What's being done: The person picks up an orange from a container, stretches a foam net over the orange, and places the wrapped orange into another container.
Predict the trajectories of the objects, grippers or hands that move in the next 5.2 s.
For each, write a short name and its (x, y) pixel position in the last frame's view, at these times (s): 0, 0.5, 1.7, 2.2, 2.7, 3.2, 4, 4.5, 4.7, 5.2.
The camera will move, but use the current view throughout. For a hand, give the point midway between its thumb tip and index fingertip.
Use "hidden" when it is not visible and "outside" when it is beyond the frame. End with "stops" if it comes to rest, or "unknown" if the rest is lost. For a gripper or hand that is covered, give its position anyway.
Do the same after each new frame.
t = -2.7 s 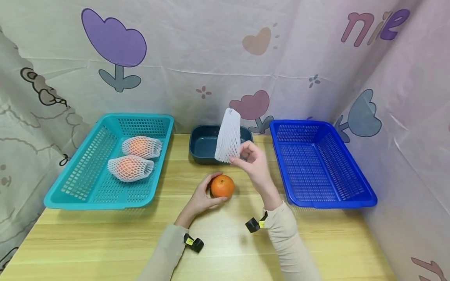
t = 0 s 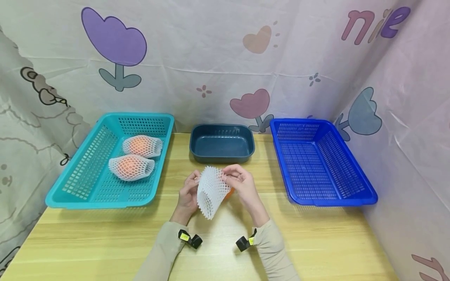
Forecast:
white foam net sleeve: (212, 191) (216, 197) (218, 191) (222, 184) (224, 185) (225, 187) stops
left hand: (194, 183) (201, 182) (199, 177) (202, 174) (203, 176) (206, 177) (207, 182) (215, 177) (224, 185) (225, 191)
right hand: (218, 177) (220, 177) (219, 177) (230, 171) (232, 173) (233, 176) stops

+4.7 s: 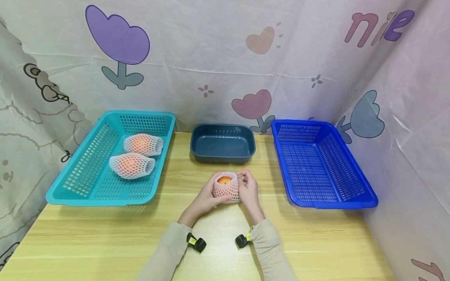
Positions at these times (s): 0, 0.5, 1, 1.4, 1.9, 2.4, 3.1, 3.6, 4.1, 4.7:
orange: (225, 187) (226, 188) (224, 187) (218, 180) (220, 182) (223, 179) (228, 173) stops
white foam net sleeve: (226, 188) (227, 189) (224, 188) (220, 179) (221, 182) (223, 180) (226, 175) stops
left hand: (224, 185) (225, 191) (222, 189) (214, 181) (212, 181) (213, 178) (214, 174) (214, 174) (214, 175) (212, 177)
right hand: (233, 177) (233, 178) (231, 180) (226, 176) (223, 180) (227, 177) (234, 171) (233, 173) (233, 173) (231, 177)

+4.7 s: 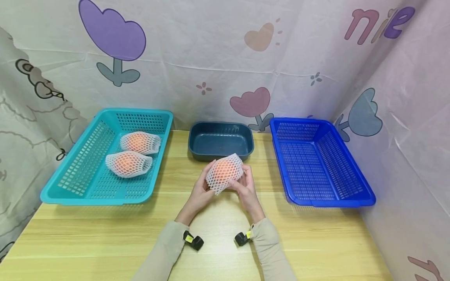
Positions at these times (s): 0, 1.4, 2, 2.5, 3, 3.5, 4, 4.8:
orange: (224, 172) (221, 173) (222, 175) (224, 169) (223, 158) (224, 161) stops
white foam net sleeve: (224, 173) (221, 174) (222, 175) (224, 169) (223, 158) (224, 161) stops
left hand: (210, 176) (213, 176) (214, 180) (213, 169) (213, 160) (213, 165) (213, 157) (216, 162)
right hand: (229, 176) (228, 175) (226, 175) (234, 168) (228, 158) stops

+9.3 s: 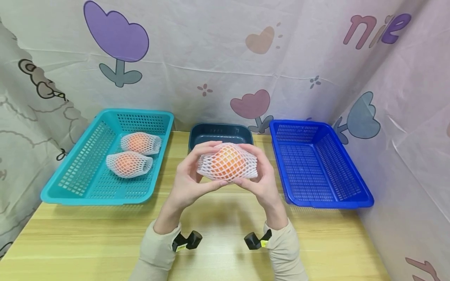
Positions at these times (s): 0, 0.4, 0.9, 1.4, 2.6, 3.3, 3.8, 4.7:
right hand: (233, 161) (234, 165) (232, 167) (232, 164) (231, 175) (234, 166) stops

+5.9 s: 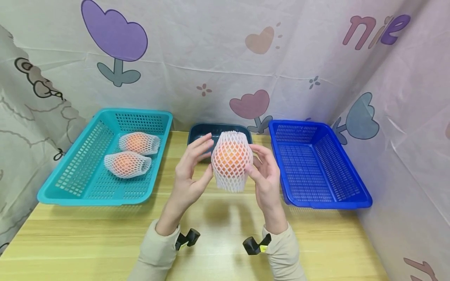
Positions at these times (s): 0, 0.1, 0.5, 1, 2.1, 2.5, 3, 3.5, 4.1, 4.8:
orange: (231, 158) (231, 159) (231, 159) (228, 161) (223, 161) (222, 161) (220, 161) (211, 167) (202, 170) (126, 164)
white foam net sleeve: (231, 161) (231, 162) (232, 163) (228, 162) (223, 160) (222, 160) (221, 160) (214, 166) (203, 170) (124, 165)
left hand: (209, 155) (211, 158) (217, 166) (216, 165) (213, 160) (212, 160) (216, 160) (210, 168) (199, 173) (114, 167)
right hand: (245, 157) (245, 156) (246, 153) (244, 156) (231, 164) (228, 166) (222, 169) (227, 161) (209, 167) (129, 160)

